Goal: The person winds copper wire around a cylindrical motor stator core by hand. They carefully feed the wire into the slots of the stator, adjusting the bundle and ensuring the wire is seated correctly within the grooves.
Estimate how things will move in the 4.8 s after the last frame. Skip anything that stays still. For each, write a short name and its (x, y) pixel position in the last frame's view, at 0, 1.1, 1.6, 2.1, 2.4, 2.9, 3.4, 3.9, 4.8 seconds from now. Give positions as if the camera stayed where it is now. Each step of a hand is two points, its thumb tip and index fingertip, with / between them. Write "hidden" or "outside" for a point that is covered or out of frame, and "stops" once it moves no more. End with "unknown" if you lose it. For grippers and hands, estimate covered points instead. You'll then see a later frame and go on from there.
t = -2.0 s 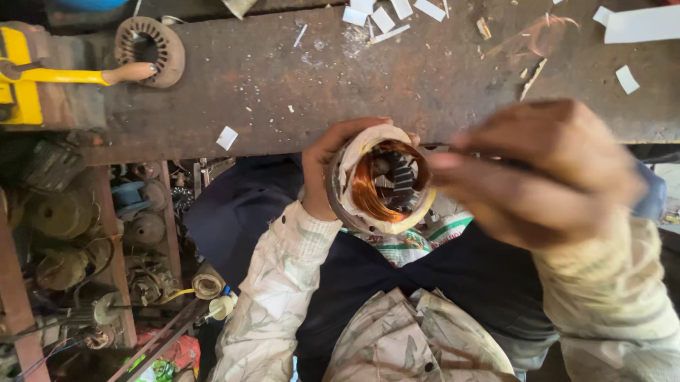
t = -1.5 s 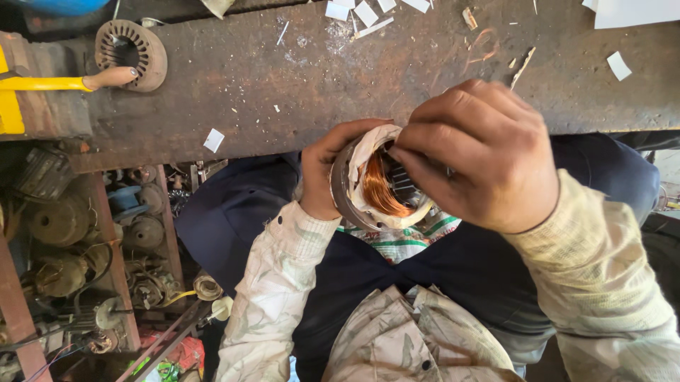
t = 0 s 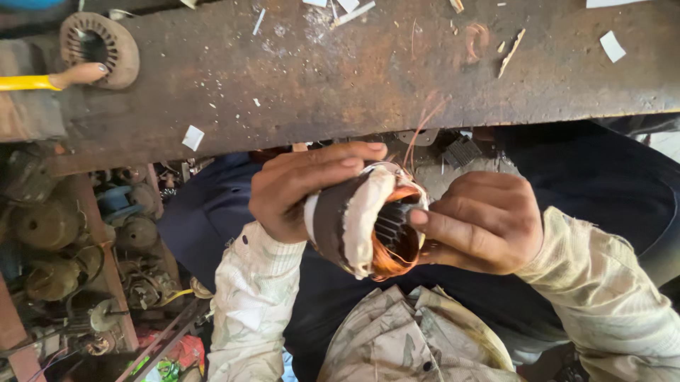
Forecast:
cylindrical motor stator with white-wrapped windings: (363, 221) (580, 99) (564, 110) (488, 70) (473, 52) (476, 53) (459, 69) (457, 77) (457, 96)
long looped bundle of copper wire: hidden (230, 184) (290, 178) (250, 127) (270, 99) (320, 122) (318, 94) (330, 107) (318, 107)
left hand: (366, 202)/(359, 160) (444, 185)/(464, 157) (449, 176)/(470, 139) (397, 133)/(401, 94) (296, 151)/(287, 139) (362, 122)/(389, 137) (402, 76)/(393, 65) (395, 87)/(386, 88) (393, 111)/(394, 95)
right hand: (413, 260)/(413, 216) (544, 177)/(540, 77) (558, 137)/(536, 84) (507, 109)/(487, 86) (492, 78)/(478, 78) (500, 74)/(479, 76) (472, 99)/(459, 94) (512, 81)/(493, 79) (486, 122)/(470, 129)

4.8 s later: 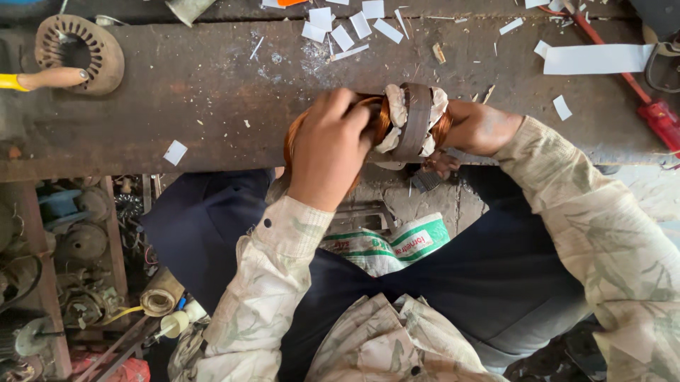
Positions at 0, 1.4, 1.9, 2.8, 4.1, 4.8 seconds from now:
cylindrical motor stator with white-wrapped windings: (414, 122) (403, 115) (406, 111) (361, 114) (356, 107) (368, 110)
long looped bundle of copper wire: (300, 127) (302, 93) (301, 102) (394, 120) (375, 135) (388, 137)
left hand: (364, 132)/(364, 119) (354, 104)/(362, 87) (369, 109)/(375, 92) (334, 105)/(338, 93) (338, 101)/(343, 82) (343, 101)/(343, 89)
right hand: (438, 145)/(426, 150) (458, 109)/(455, 100) (439, 93)/(437, 84) (412, 117)/(410, 102) (400, 120)/(399, 103) (411, 121)/(413, 104)

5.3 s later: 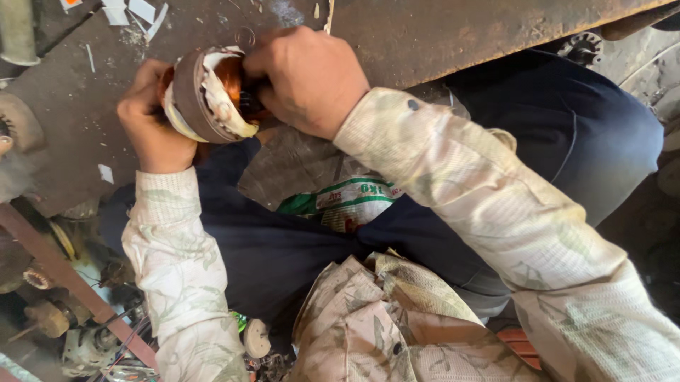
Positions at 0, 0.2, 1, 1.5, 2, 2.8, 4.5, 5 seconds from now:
cylindrical motor stator with white-wrapped windings: (210, 94) (213, 99) (212, 94) (218, 90) (231, 96) (215, 86) (213, 76) (213, 76)
long looped bundle of copper wire: (255, 111) (255, 113) hidden hidden hidden (203, 148) (256, 88) (256, 88)
left hand: (199, 91)/(193, 86) (202, 93)/(191, 88) (195, 91)/(187, 82) (206, 90)/(198, 75) (207, 76)/(202, 75) (207, 70)/(210, 42) (201, 64)/(173, 24) (188, 49)/(164, 10)
right hand: (268, 90)/(254, 79) (266, 91)/(253, 78) (256, 85)/(255, 66) (263, 81)/(261, 53) (274, 101)/(271, 56) (260, 65)/(275, 42) unknown

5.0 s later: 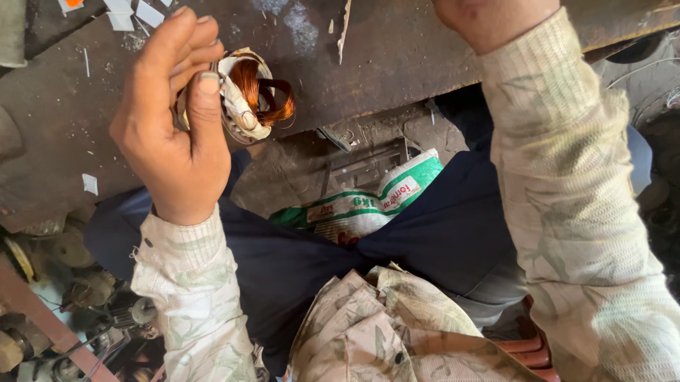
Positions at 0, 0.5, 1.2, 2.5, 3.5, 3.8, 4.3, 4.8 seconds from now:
left hand: (211, 66)/(188, 26) (245, 72)/(214, 32) (237, 76)/(195, 46) (266, 97)/(243, 87) (190, 55)/(219, 50) (191, 53)/(219, 37) (199, 46)/(230, 44) (206, 55)/(232, 47)

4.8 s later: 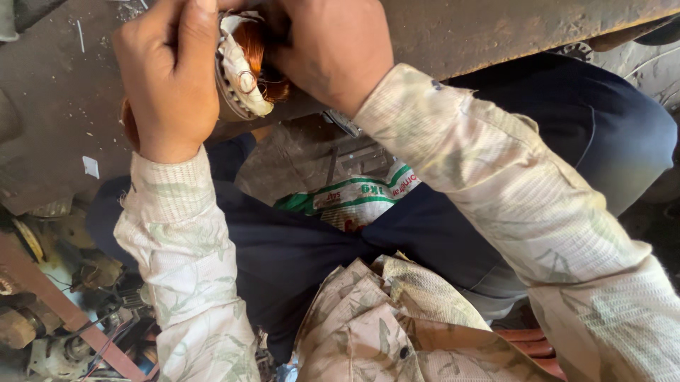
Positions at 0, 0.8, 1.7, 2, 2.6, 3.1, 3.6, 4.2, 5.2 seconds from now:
cylindrical motor stator with white-wrapped windings: (239, 67) (220, 71) (226, 77) (231, 72) (242, 46) (326, 41) (353, 28) (293, 76) (317, 61)
long looped bundle of copper wire: (129, 122) (201, 138) (168, 97) (129, 91) (119, 91) (159, 122) (173, 106) (203, 154) (169, 128)
left hand: (198, 9)/(227, 5) (211, 76)/(198, 22) (190, 44)/(191, 33) (169, 72)/(132, 64) (240, 104)/(212, 77) (246, 145)/(204, 121) (284, 115)/(265, 84) (222, 71)/(269, 36) (249, 119)/(229, 106)
right hand: (272, 41)/(281, 19) (264, 59)/(266, 25) (272, 62)/(266, 32) (314, 80)/(290, 46) (299, 61)/(288, 39) (362, 26)/(363, 27) (399, 32)/(381, 25) (319, 19)/(325, 1) (366, 57)/(349, 31)

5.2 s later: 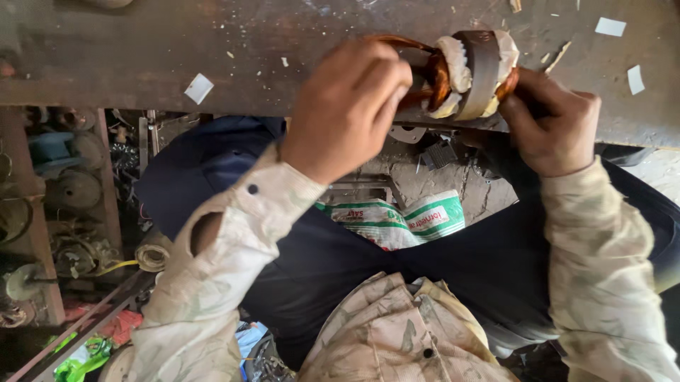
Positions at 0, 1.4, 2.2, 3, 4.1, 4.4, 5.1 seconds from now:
cylindrical motor stator with white-wrapped windings: (472, 75) (446, 95) (406, 124) (410, 118) (401, 118) (397, 119) (400, 126)
long looped bundle of copper wire: (398, 64) (362, 66) (363, 81) (372, 76) (345, 75) (342, 76) (356, 84)
left hand: (403, 93)/(405, 73) (404, 112)/(409, 98) (373, 128)/(377, 115) (380, 121)/(389, 107) (371, 116)/(381, 105) (374, 120)/(381, 107) (371, 123)/(384, 109)
right hand: (512, 92)/(513, 67) (479, 141)/(486, 122) (505, 140)/(487, 118) (504, 120)/(497, 94) unknown

